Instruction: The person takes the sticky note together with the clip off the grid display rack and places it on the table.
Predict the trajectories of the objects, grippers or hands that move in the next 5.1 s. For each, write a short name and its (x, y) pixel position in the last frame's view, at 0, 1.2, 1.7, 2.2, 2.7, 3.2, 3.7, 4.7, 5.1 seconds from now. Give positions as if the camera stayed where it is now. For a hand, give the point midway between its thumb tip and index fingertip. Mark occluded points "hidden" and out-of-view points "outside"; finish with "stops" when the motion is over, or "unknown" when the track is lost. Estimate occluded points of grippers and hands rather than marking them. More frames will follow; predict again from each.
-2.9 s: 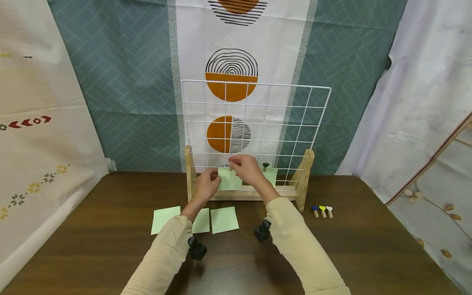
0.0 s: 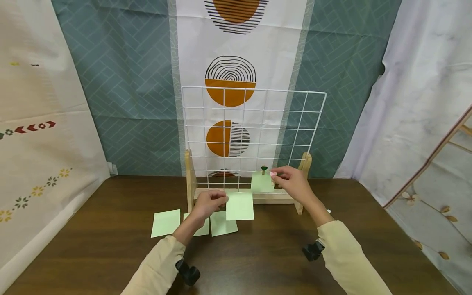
light green sticky note: (240, 206) (248, 215) (247, 220) (252, 217) (250, 220) stops
pink-topped wooden clip: (273, 177) (326, 197) (334, 206) (336, 208) (336, 211) stops
left hand: (226, 199) (236, 208) (234, 212) (238, 211) (236, 213) (235, 214) (233, 212) (235, 198) (239, 192)
right hand: (269, 175) (323, 193) (332, 203) (335, 205) (335, 208) (335, 211) (334, 211) (316, 193) (298, 184)

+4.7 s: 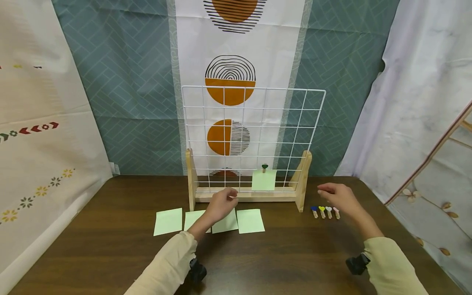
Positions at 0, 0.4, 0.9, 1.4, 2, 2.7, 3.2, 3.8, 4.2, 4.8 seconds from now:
light green sticky note: (264, 180) (264, 180) (264, 180) (264, 180) (264, 181) (265, 181) (265, 181) (266, 181) (265, 187) (265, 193)
left hand: (236, 197) (240, 190) (243, 183) (247, 180) (252, 179) (253, 177) (253, 177) (254, 179) (253, 183) (252, 191)
right hand: (316, 191) (298, 182) (276, 171) (266, 165) (262, 164) (261, 165) (262, 165) (261, 162) (264, 163) (271, 165)

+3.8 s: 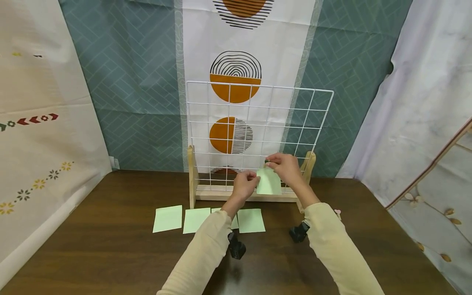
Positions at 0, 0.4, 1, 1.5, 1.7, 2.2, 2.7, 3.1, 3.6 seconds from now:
light green sticky note: (268, 181) (267, 187) (267, 193) (272, 206) (276, 213) (278, 213) (280, 215) stops
green-topped wooden clip: (266, 164) (270, 165) (277, 168) (289, 171) (296, 178) (311, 189) (332, 198) (342, 204) (347, 212)
left hand: (257, 178) (256, 182) (255, 191) (260, 201) (263, 206) (265, 211) stops
right hand: (265, 162) (267, 163) (275, 165) (287, 169) (293, 174) (310, 186) (330, 194) (340, 201) (346, 209)

